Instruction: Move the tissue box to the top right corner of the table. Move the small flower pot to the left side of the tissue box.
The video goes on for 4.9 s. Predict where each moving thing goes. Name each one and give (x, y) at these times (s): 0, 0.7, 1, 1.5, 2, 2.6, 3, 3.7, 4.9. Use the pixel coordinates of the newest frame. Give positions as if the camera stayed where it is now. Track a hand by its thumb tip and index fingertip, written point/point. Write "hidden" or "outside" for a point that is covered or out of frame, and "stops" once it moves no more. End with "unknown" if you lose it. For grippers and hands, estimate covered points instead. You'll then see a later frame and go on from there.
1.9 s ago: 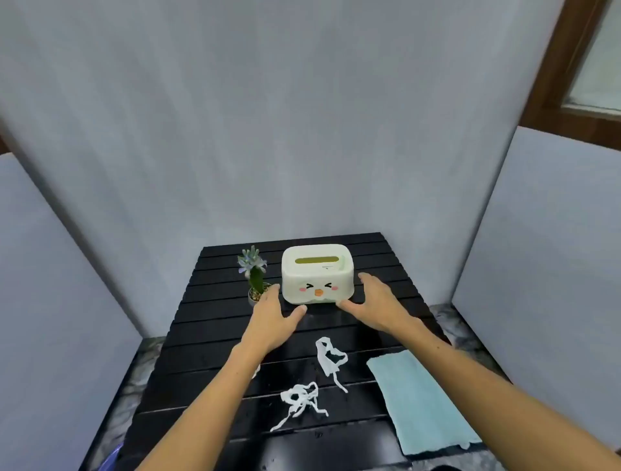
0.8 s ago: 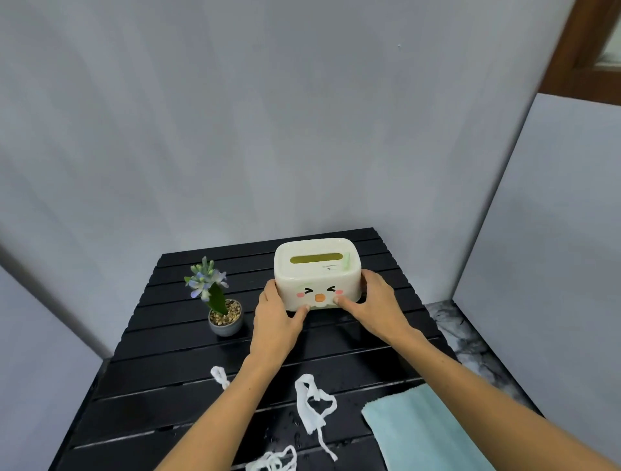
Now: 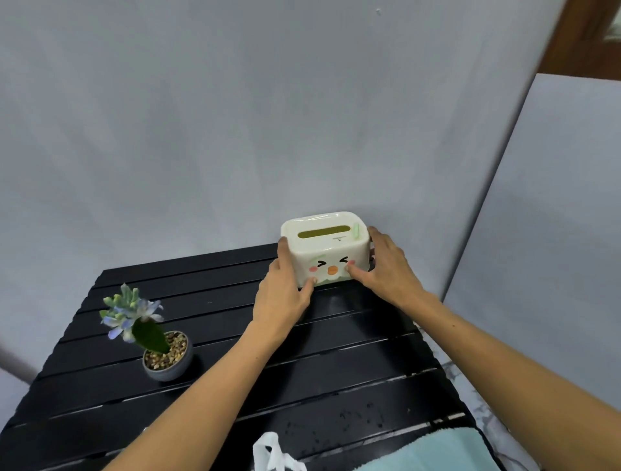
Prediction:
cream tissue box with cartoon face: (326, 249) (327, 236) stops
small gray pot with blue flowers: (157, 343) (157, 343) (157, 343) (157, 343) (157, 343) (177, 332) (212, 310) (269, 260) (267, 252)
left hand: (312, 277)/(284, 236) (315, 262)/(288, 223) (313, 269)/(281, 227) (291, 337)/(265, 301) (172, 393)/(146, 366) (202, 358)/(166, 328) (235, 332)/(200, 304) (288, 280)/(260, 259) (272, 315)/(248, 292)
right hand: (345, 267)/(362, 231) (343, 252)/(357, 222) (349, 256)/(372, 219) (307, 316)/(323, 274) (223, 373)/(242, 324) (235, 353)/(253, 313) (265, 323)/(279, 289) (286, 308)/(298, 279) (286, 317)/(302, 285)

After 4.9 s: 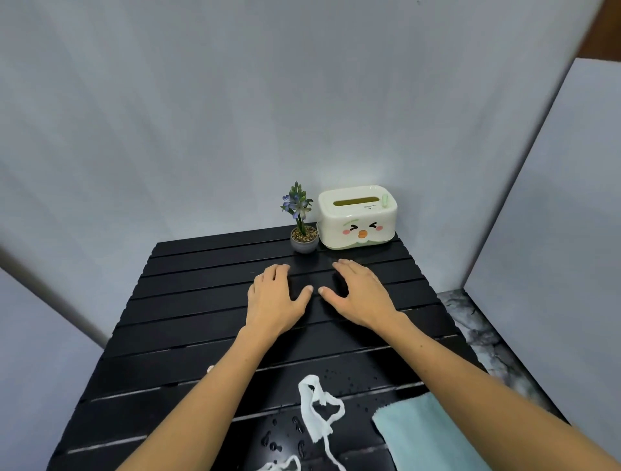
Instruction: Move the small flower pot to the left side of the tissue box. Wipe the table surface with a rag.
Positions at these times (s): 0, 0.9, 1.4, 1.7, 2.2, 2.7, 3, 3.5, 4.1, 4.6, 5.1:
light blue rag: (425, 436) (441, 406) (440, 396) (383, 380) (251, 413) (250, 344) (233, 391) (328, 400) (222, 424) (126, 434) (54, 454)
looped white tissue strip: (318, 410) (318, 410) (318, 410) (318, 410) (272, 422) (224, 434) outside outside hidden hidden hidden
tangled white tissue strip: (281, 465) (281, 465) (281, 465) (281, 465) outside outside outside outside outside hidden hidden
long twisted white tissue strip: (211, 369) (211, 369) (211, 369) (211, 369) (197, 428) (181, 450) outside outside hidden hidden hidden
left hand: (310, 285)/(286, 264) outside outside outside outside outside outside outside outside outside outside
right hand: (322, 287)/(335, 261) (432, 469)/(473, 413) (439, 456)/(442, 428) (374, 422)/(373, 439) outside (207, 376)/(220, 382) (185, 449)/(197, 449) outside outside outside outside

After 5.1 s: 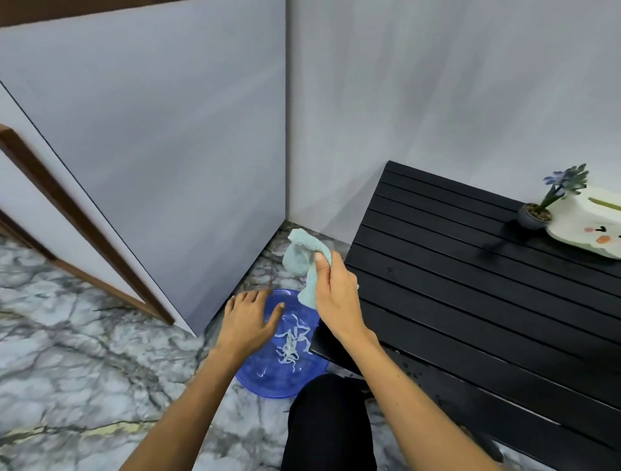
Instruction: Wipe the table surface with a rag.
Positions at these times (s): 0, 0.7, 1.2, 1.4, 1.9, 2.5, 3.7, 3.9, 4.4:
light blue rag: (310, 264) (462, 296) (434, 297) (410, 275) (440, 293) (430, 311) (442, 367) (482, 363) (455, 366)
left hand: (281, 304)/(269, 293) (358, 298)/(340, 281) (375, 314)/(354, 276) (373, 311)/(352, 273) (372, 316)/(352, 274) (371, 315)/(352, 273) (380, 304)/(365, 275) (381, 307)/(365, 276) (376, 301)/(367, 275)
right hand: (320, 254)/(314, 266) (474, 293)/(464, 300) (406, 289)/(414, 271) (385, 275)/(389, 254) (422, 287)/(420, 262) (414, 302)/(424, 276) (432, 363)/(438, 336) (480, 354)/(479, 314) (443, 355)/(440, 321)

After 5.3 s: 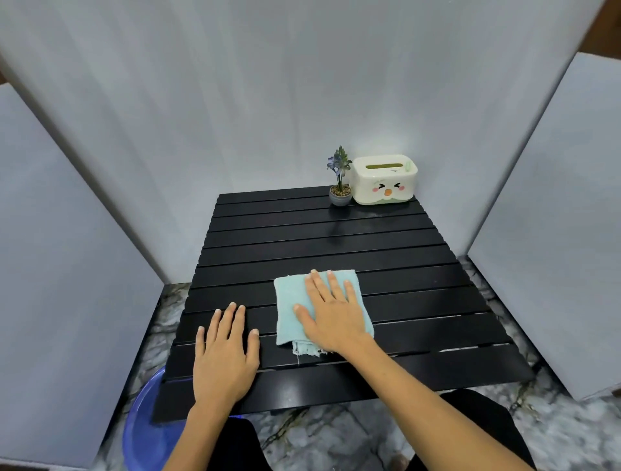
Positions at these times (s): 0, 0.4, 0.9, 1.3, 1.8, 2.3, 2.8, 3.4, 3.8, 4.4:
light blue rag: (320, 311) (365, 307) (420, 302) (369, 326) (360, 362) (380, 350) (366, 325) (441, 339) (452, 335) (454, 333)
left hand: (252, 331)/(241, 307) (253, 332)/(240, 306) (252, 332)/(240, 307) (253, 331)/(241, 307) (255, 336)/(244, 315) (272, 343)/(259, 323) (294, 341)/(281, 320) (342, 331)/(327, 309) stops
right hand: (299, 305)/(310, 275) (347, 304)/(353, 271) (399, 294)/(422, 273) (342, 316)/(364, 287) (337, 356)/(347, 312) (358, 339)/(370, 299) (336, 316)/(350, 283) (406, 332)/(414, 293) (419, 330)/(427, 290) (416, 323)/(425, 287)

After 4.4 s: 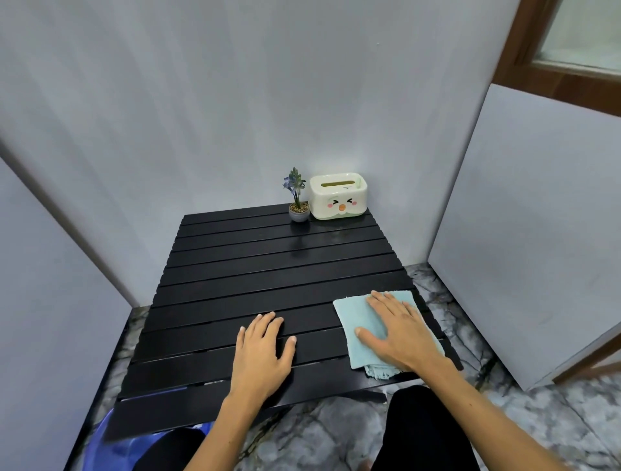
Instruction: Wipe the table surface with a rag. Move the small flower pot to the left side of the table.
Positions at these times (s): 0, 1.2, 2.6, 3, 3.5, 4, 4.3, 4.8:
small gray pot with blue flowers: (298, 204) (298, 204) (270, 223) (242, 245) (235, 250) stops
left hand: (292, 337)/(281, 320) (296, 226)/(282, 208) (281, 237)/(265, 220) (254, 261)/(236, 243) (247, 265)/(230, 247) (248, 269)/(227, 246) (244, 275)/(218, 252) (264, 283)/(237, 263)
right hand: (359, 325)/(370, 292) (302, 232)/(313, 214) (298, 244)/(306, 229) (276, 265)/(285, 244) (273, 270)/(282, 249) (273, 270)/(282, 249) (279, 272)/(289, 249) (310, 266)/(321, 241)

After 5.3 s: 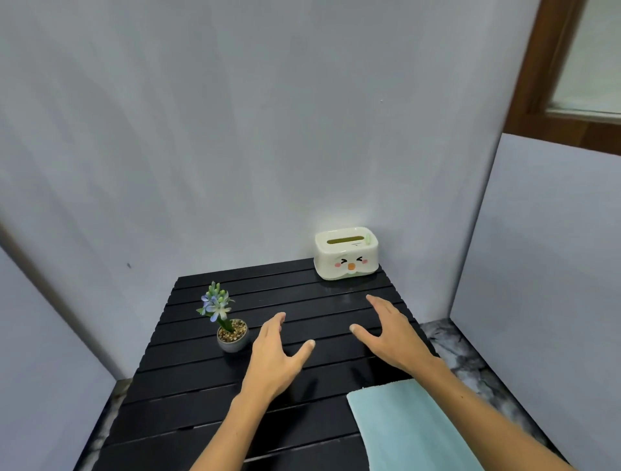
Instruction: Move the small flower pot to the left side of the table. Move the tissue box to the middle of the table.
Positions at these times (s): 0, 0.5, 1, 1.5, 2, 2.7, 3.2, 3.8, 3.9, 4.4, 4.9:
cream tissue box with cartoon face: (346, 253) (346, 253) (347, 252) (346, 254) (335, 273) (314, 312) (307, 328) (305, 336) (305, 337) (303, 342) (302, 344)
left hand: (313, 339)/(282, 309) (340, 286)/(310, 264) (345, 273)/(325, 256) (341, 273)/(323, 257) (326, 296)/(310, 271) (300, 342)/(288, 308) (290, 362)/(279, 326) (286, 375)/(277, 339) (286, 376)/(278, 339) (283, 368)/(261, 327) (288, 369)/(259, 329)
right hand: (353, 325)/(369, 292) (359, 280)/(381, 257) (356, 270)/(373, 249) (351, 269)/(366, 251) (338, 293)/(360, 275) (321, 337)/(349, 312) (323, 356)/(346, 330) (323, 366)/(347, 338) (323, 367)/(347, 339) (323, 368)/(345, 328) (323, 369)/(344, 324)

